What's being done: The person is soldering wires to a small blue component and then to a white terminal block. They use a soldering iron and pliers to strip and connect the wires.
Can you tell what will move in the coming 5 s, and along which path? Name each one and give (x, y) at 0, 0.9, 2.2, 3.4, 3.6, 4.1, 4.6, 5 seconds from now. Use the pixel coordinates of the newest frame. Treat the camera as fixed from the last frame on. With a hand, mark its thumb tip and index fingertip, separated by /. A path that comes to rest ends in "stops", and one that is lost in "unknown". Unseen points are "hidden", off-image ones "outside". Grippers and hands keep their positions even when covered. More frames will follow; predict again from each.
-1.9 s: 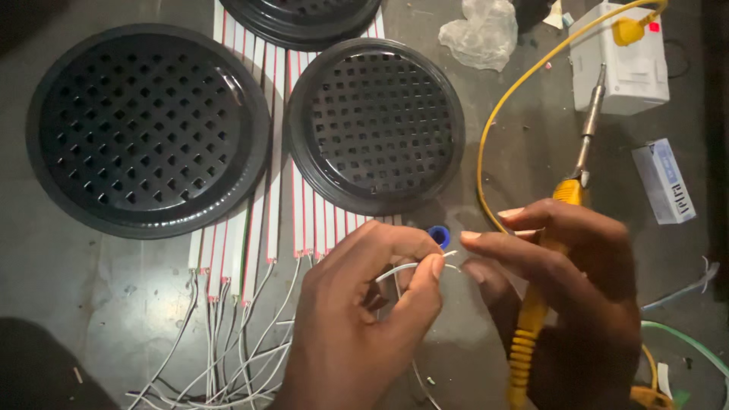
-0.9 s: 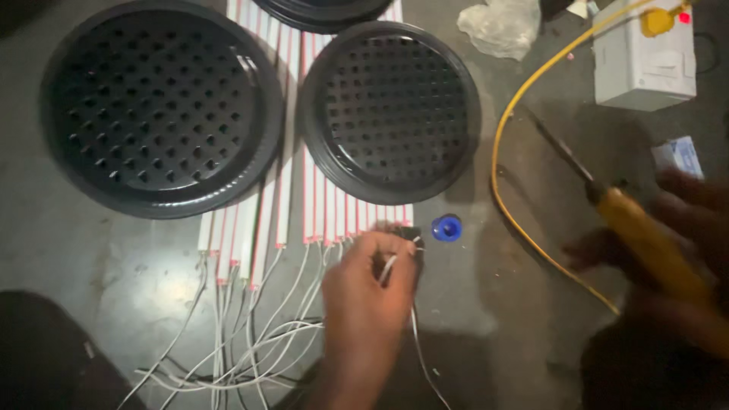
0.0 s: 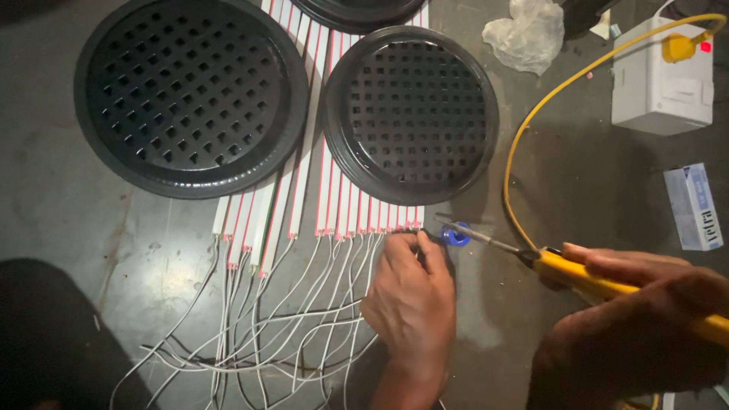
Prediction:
yellow soldering iron: (566, 270) (548, 257) (546, 257) (549, 259) (552, 259) (552, 259) (546, 259) (552, 262)
right hand: (644, 287)/(602, 268) (659, 265)/(558, 260) (651, 273)/(563, 259) (653, 275)/(564, 266) (652, 272)/(571, 266) (656, 268)/(570, 269) (642, 276)/(563, 262) (656, 277)/(575, 265)

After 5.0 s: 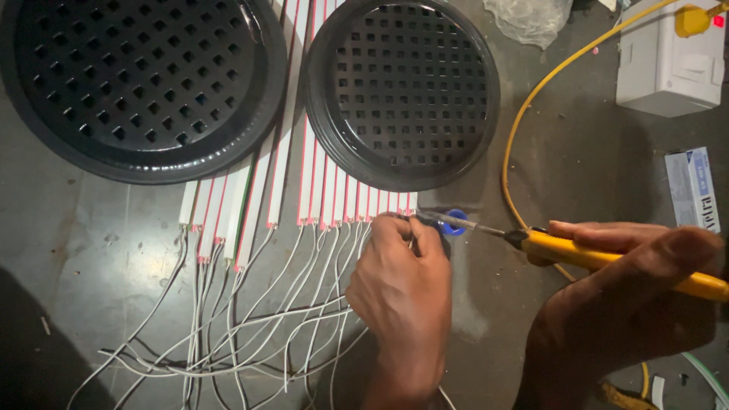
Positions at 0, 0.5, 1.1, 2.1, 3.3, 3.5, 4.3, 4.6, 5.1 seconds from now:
yellow soldering iron: (555, 247) (558, 249) (573, 248) stops
white two-core wire lead: (410, 241) (410, 242) (414, 234) (406, 246) (435, 368) (436, 365) (440, 373) (437, 367) (435, 365)
left hand: (415, 222)/(405, 236) (417, 221)/(406, 236) (421, 223)/(409, 226) (414, 224)/(408, 230) (423, 224)/(409, 218) (422, 223)/(409, 218) (427, 225)/(412, 217) (423, 223)/(415, 205) (420, 218)/(408, 215)
right hand: (678, 267)/(576, 250) (683, 264)/(583, 254) (697, 263)/(628, 241) (708, 266)/(617, 248) (707, 264)/(614, 249) (706, 265)/(613, 250) (701, 262)/(615, 253) stops

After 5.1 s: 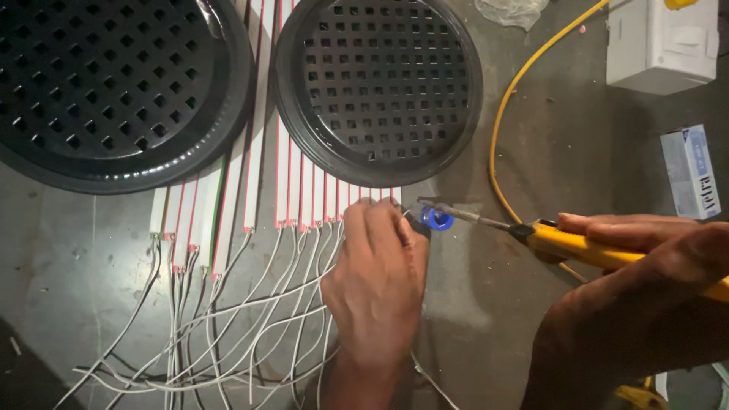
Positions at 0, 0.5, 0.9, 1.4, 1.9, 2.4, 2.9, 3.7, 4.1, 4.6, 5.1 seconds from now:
yellow soldering iron: (562, 243) (568, 251) (558, 251) (547, 251) (564, 253) (557, 246) (544, 245) (535, 240) (539, 245) (537, 246) (555, 252)
white two-core wire lead: (421, 371) (428, 383) (428, 376) (428, 375) (427, 379) (433, 385) (435, 389) (439, 391) stops
right hand: (693, 251)/(606, 243) (692, 248)/(605, 245) (696, 240)/(606, 240) (683, 252)/(579, 242) (686, 275)/(589, 252) (670, 271)/(586, 249) (666, 263)/(592, 248) (657, 250)/(579, 231) (657, 254)/(582, 242) (629, 255)/(588, 240) (657, 257)/(603, 241)

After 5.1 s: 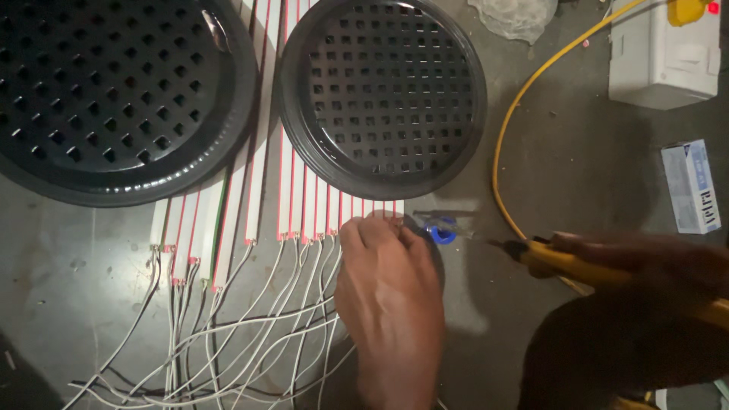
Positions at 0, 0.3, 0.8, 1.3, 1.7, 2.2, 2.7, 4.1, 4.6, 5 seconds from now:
yellow soldering iron: (556, 262) (559, 263) (566, 262) (566, 261) (566, 270) (559, 270) (565, 274) (547, 263) (543, 264) (549, 270)
white two-core wire lead: (440, 404) (439, 403) (434, 396) (429, 388) stops
right hand: (658, 270)/(603, 252) (669, 274)/(606, 256) (690, 247)/(610, 246) (689, 249)/(611, 256) (697, 264)/(620, 257) (677, 267)/(610, 255) (683, 274)/(616, 257) (670, 284)/(583, 262) (651, 273)/(593, 259) (651, 267)/(592, 259)

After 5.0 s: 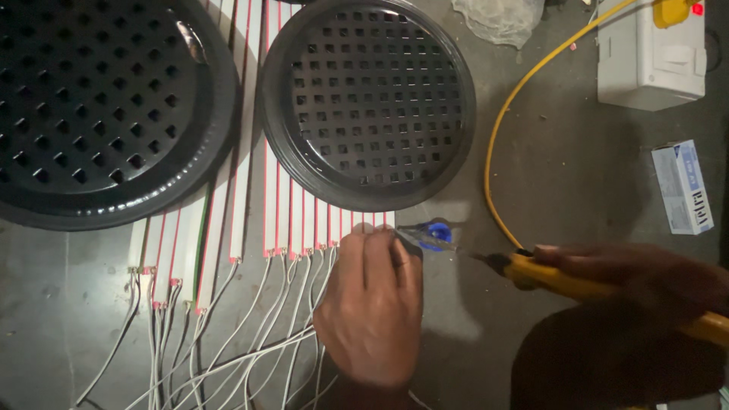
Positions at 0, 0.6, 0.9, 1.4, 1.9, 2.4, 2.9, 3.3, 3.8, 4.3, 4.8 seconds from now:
yellow soldering iron: (540, 276) (551, 275) (558, 281) (545, 311) (589, 302) hidden hidden hidden hidden hidden hidden
left hand: (398, 245)/(385, 235) (396, 242)/(381, 233) (393, 242)/(381, 237) (385, 246)/(380, 250) (392, 253)/(381, 242) (399, 398)/(398, 352) outside outside unknown
right hand: (641, 272)/(582, 263) (585, 277)/(600, 238) (571, 285)/(606, 241) (586, 375)/(583, 311) (669, 311)/(600, 313) outside/(715, 282) unknown

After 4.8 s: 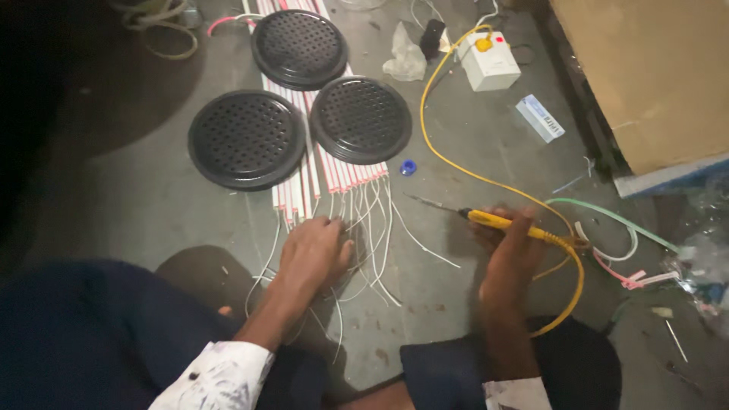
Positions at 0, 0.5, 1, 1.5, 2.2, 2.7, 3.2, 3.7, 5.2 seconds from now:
yellow soldering iron: (487, 219) (517, 192) (519, 152) (507, 145) stops
white two-core wire lead: (415, 239) (415, 239) (415, 239) (386, 178) (405, 217) (450, 246) (448, 231) stops
left hand: (350, 244)/(338, 231) (349, 248)/(336, 239) (346, 238)/(335, 230) (366, 179)/(377, 154) (367, 179)/(385, 162) stops
right hand: (530, 212)/(499, 215) (556, 196)/(527, 193) (537, 150)/(515, 148) (387, 182)/(394, 183) (406, 183)/(409, 186) (392, 191)/(398, 185) (399, 188)/(408, 188) (380, 189)/(389, 191) (386, 186)/(392, 187)

